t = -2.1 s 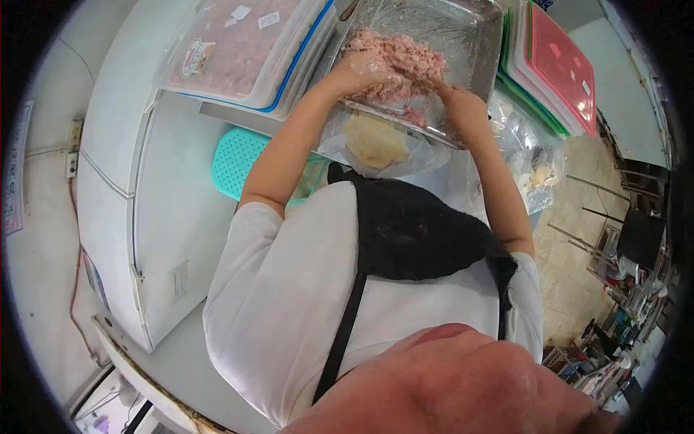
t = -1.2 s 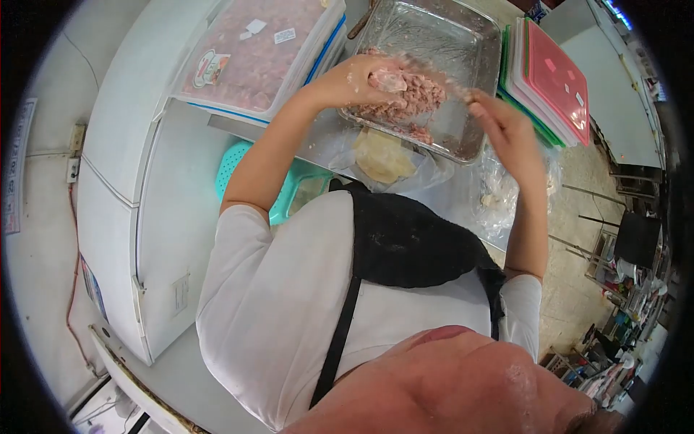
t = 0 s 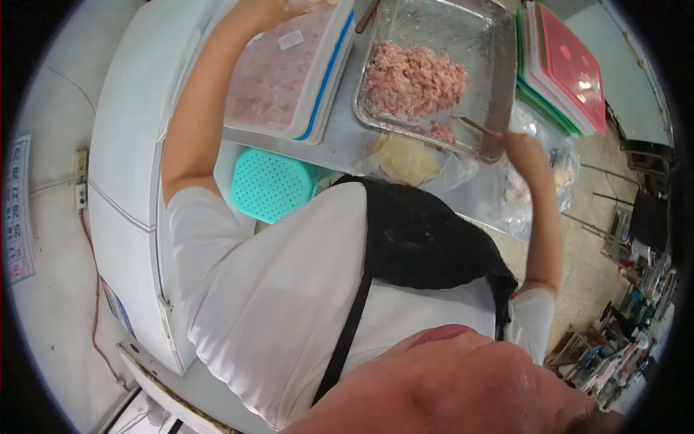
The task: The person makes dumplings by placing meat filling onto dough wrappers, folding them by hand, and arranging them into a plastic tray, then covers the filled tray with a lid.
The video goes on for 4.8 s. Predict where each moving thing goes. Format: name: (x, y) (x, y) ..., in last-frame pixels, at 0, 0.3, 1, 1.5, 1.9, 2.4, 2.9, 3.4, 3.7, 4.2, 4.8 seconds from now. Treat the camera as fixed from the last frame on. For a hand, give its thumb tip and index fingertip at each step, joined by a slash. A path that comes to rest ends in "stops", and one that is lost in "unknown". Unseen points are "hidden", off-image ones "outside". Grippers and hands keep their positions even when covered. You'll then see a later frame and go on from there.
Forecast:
metal spreading knife: (485, 131) (448, 137) (440, 135) (473, 128) (450, 141) (407, 125) (443, 97) (449, 104) (475, 102) (450, 89) (464, 124)
dumpling wrapper with meat filling: hidden hidden (409, 147) (373, 60) (365, 61) (359, 60) (410, 82) (416, 83) (424, 76) (405, 78) (423, 105)
left hand: (298, 8)/outside (396, 149)/(406, 128) (403, 148)/(403, 140) (362, 58)/(364, 47) (358, 60)/(351, 50) (353, 60)/(348, 46) (373, 56)/(399, 54) (377, 50)/(414, 54) (433, 92)/(429, 42) (417, 92)/(405, 71) (431, 121)/(434, 89)
right hand: (500, 138)/(507, 143) (466, 143)/(471, 145) (454, 139)/(456, 140) (490, 139)/(494, 143) (464, 149)/(469, 155) (413, 122)/(420, 126) (452, 115)/(452, 99) (470, 123)/(467, 103) (491, 115)/(485, 108) (470, 109)/(464, 92) (484, 134)/(478, 118)

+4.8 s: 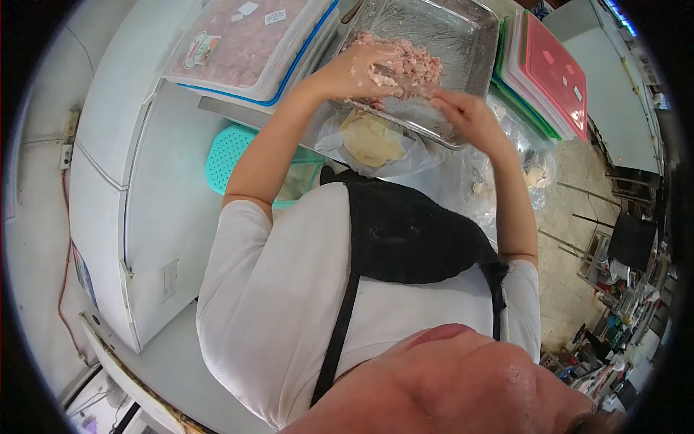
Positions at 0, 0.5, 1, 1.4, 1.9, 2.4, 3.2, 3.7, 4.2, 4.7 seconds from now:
metal spreading knife: (423, 94) (425, 61) (431, 74) (441, 81) (462, 92) (445, 85) (422, 98) (384, 109) (411, 78) (417, 89)
dumpling wrapper with meat filling: (383, 75) (352, 52) outside outside hidden hidden hidden hidden hidden hidden
dumpling wrapper with meat filling: hidden hidden hidden hidden hidden (376, 141) (368, 135) (362, 129) (375, 96) (361, 56)
left hand: (389, 90)/(396, 62) (365, 74)/(371, 39) (261, 0)/outside outside (283, 23)/outside (373, 139)/(377, 124) (363, 136)/(368, 131) (357, 135)/(360, 123) (369, 92)/(381, 79) (322, 36)/(365, 34)
right hand: (442, 103)/(439, 90) (445, 80)/(441, 62) (435, 85)/(429, 82) (441, 94)/(436, 88) (481, 101)/(483, 102) (455, 98)/(459, 101) (432, 104)/(437, 105) (398, 115)/(403, 120) (418, 75)/(410, 92) (431, 99)/(436, 91)

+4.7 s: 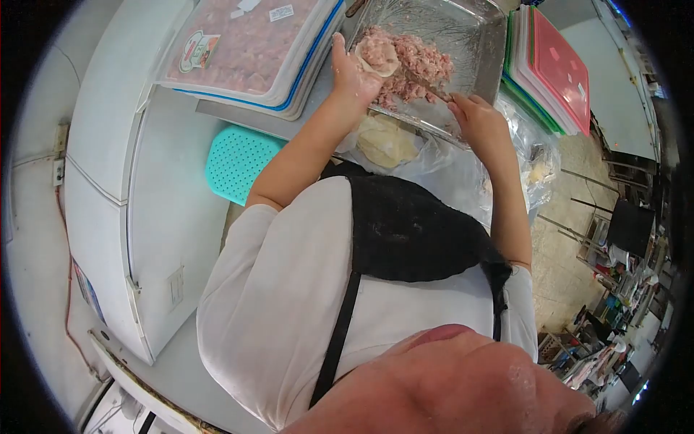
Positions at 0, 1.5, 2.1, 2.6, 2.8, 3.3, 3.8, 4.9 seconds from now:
metal spreading knife: (437, 92) (437, 88) (458, 102) (386, 58) (411, 84) (471, 146) (476, 98) (436, 111)
dumpling wrapper with meat filling: (376, 55) (385, 58) (408, 80) (289, 25) outside outside hidden hidden
left hand: (335, 34)/(379, 32) (402, 80)/(395, 53) (422, 107)/(420, 74) (303, 56)/(305, 25) (250, 13)/outside outside (331, 38)/(351, 0) (392, 137)/(394, 125)
right hand: (452, 104)/(455, 95) (454, 100)/(451, 91) (474, 125)/(474, 108) (395, 80)/(395, 63) (417, 99)/(417, 87) (466, 164)/(471, 152) (491, 104)/(500, 110) (454, 114)/(459, 118)

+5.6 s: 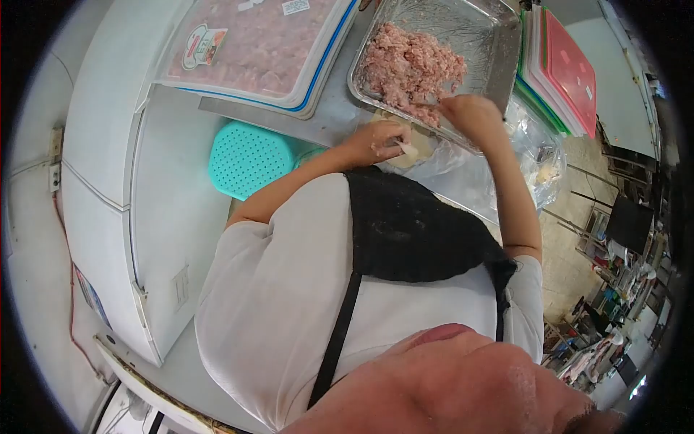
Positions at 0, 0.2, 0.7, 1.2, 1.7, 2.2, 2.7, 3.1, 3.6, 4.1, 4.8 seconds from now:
metal spreading knife: (433, 106) (434, 112) (423, 111) (438, 114) (441, 80) (442, 78) (482, 109) (464, 97) (472, 115) (412, 38) (455, 110)
dumpling wrapper with meat filling: (404, 145) (406, 140) (414, 143) (351, 91) (386, 47) (396, 50) (436, 81) (398, 78) (434, 95) (315, 36) outside
left hand: (402, 149)/(407, 140) (402, 147)/(413, 135) (410, 147)/(412, 141) (345, 79)/(359, 72) (347, 21)/(390, 24) (361, 16)/(400, 22) (451, 106)/(452, 75) (422, 91)/(416, 78) (449, 123)/(458, 81) (342, 71)/(334, 38) outside
right hand: (446, 107)/(454, 113) (442, 113)/(451, 118) (427, 109)/(433, 112) (448, 114)/(444, 116) (458, 95)/(460, 88) (466, 95)/(467, 80) (503, 132)/(496, 118) (478, 110)/(475, 95) (488, 131)/(477, 113) (449, 69)/(441, 43) (455, 124)/(449, 114)

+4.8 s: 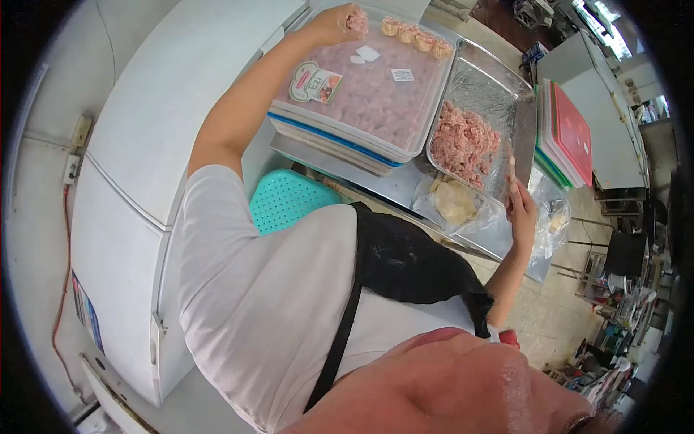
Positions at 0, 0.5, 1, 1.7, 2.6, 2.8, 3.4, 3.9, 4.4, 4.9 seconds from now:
metal spreading knife: (512, 176) (505, 197) (518, 169) (501, 191) (500, 186) (472, 179) (477, 176) (494, 169) (497, 150) (508, 156)
dumpling wrapper with meat filling: (356, 21) (373, 20) stops
dumpling wrapper with meat filling: hidden hidden hidden (457, 200) (465, 186) (461, 197) (466, 199) (482, 188) (483, 136) (484, 137)
left hand: (359, 37)/(359, 11) (377, 24)/outside (490, 144)/(488, 136) (456, 194)/(454, 187) (462, 181)/(462, 176) (460, 204)/(461, 195) (468, 204)/(466, 201) (487, 182)/(487, 175) (462, 111)/(486, 115) (469, 105)/(486, 119)
right hand: (513, 186)/(506, 179) (505, 205)/(498, 199) (532, 175)/(534, 175) (511, 195)/(511, 194) (508, 189)/(512, 190) (483, 185)/(483, 187) (486, 178)/(484, 183) (502, 172)/(497, 181) (503, 164)/(499, 159) (520, 173)/(519, 163)

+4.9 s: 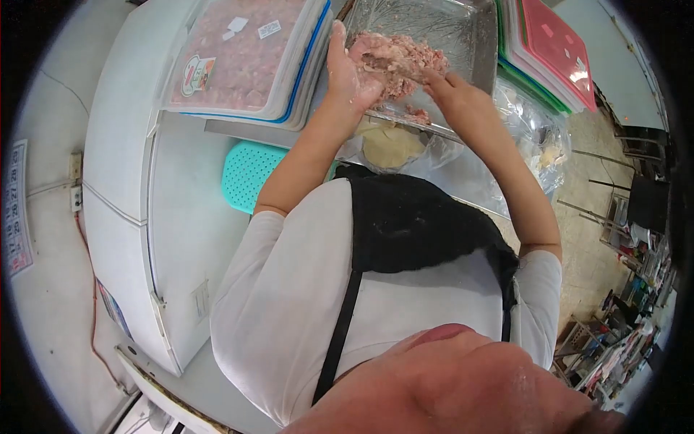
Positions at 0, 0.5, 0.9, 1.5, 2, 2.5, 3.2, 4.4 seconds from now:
metal spreading knife: (410, 72) (469, 100) (445, 83) (409, 54) (298, 38) (456, 117) (446, 99) (428, 118)
dumpling wrapper with meat filling: (377, 58) (420, 83) (408, 70) (351, 56) (234, 41) outside outside outside
left hand: (335, 29)/(376, 35) (431, 102)/(434, 71) (422, 90)/(417, 60) (368, 79)/(370, 51) (251, 65)/(258, 40) (220, 2)/outside outside (381, 129)/(378, 126)
right hand: (434, 90)/(434, 77) (489, 115)/(480, 101) (464, 98)/(457, 84) (446, 73)/(441, 55) (323, 51)/(327, 35) (455, 142)/(452, 136) (467, 111)/(475, 110) (447, 120)/(451, 119)

